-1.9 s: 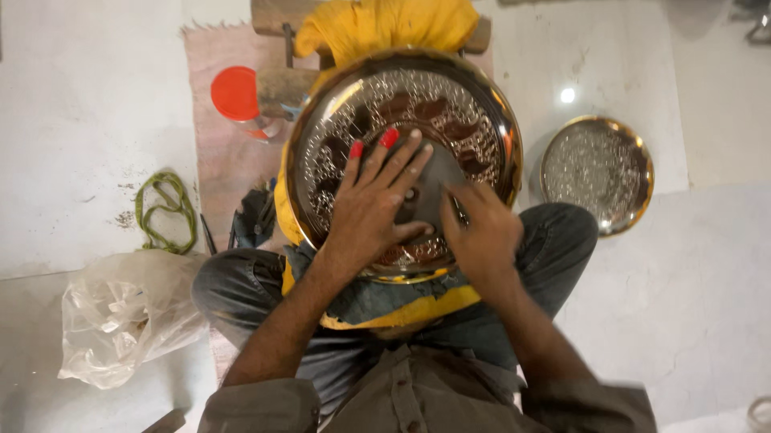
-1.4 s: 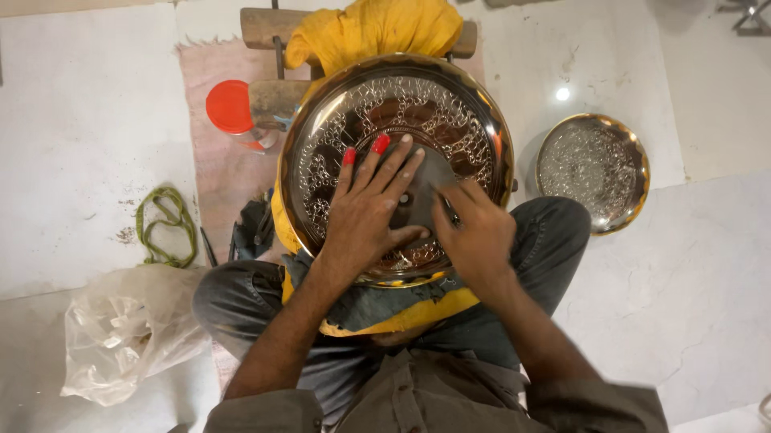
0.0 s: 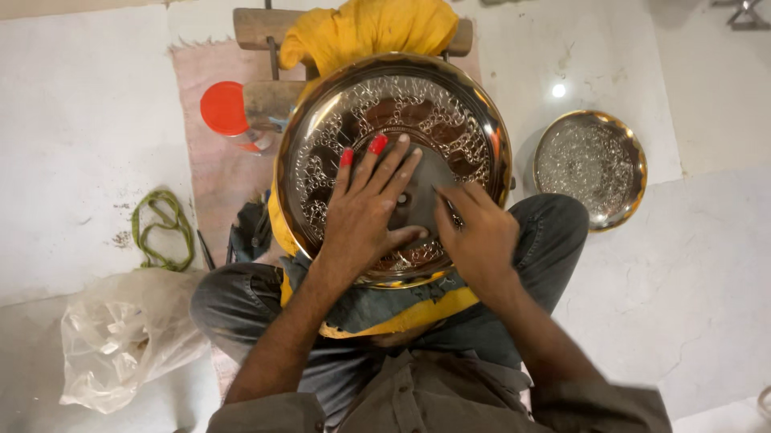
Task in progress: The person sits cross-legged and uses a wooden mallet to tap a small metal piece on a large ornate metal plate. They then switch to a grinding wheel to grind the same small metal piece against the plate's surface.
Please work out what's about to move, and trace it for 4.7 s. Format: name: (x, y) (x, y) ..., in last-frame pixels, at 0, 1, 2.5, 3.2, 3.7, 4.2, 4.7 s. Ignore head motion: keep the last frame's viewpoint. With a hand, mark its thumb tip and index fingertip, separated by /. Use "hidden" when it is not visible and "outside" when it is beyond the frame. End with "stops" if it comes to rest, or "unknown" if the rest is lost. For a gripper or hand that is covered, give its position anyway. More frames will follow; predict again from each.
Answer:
small metal engraving tool: (452, 212) (443, 194) (462, 228) (463, 230) (444, 197) (455, 218) (453, 209)

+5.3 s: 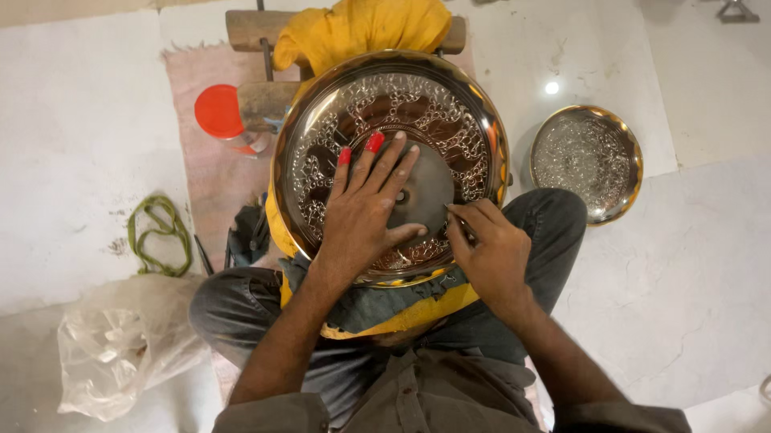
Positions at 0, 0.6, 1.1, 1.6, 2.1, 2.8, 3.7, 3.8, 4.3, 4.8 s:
small metal engraving tool: (463, 226) (444, 202) (458, 224) (436, 189) (461, 220) (461, 222) (437, 186) (447, 204) (456, 218) (434, 186)

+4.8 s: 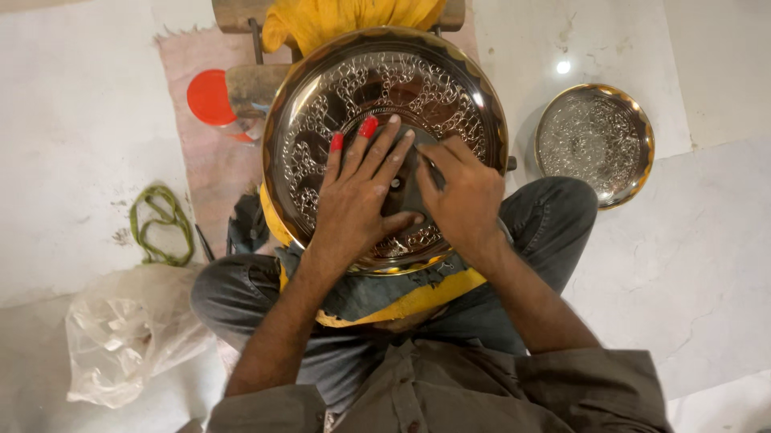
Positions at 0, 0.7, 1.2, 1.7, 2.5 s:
small metal engraving tool: (432, 171) (435, 173) (461, 210) (440, 178) (437, 178)
right hand: (428, 178)/(430, 165) (432, 180)/(433, 167) (440, 189)/(441, 175) (430, 176)/(433, 163) (428, 177)/(432, 165)

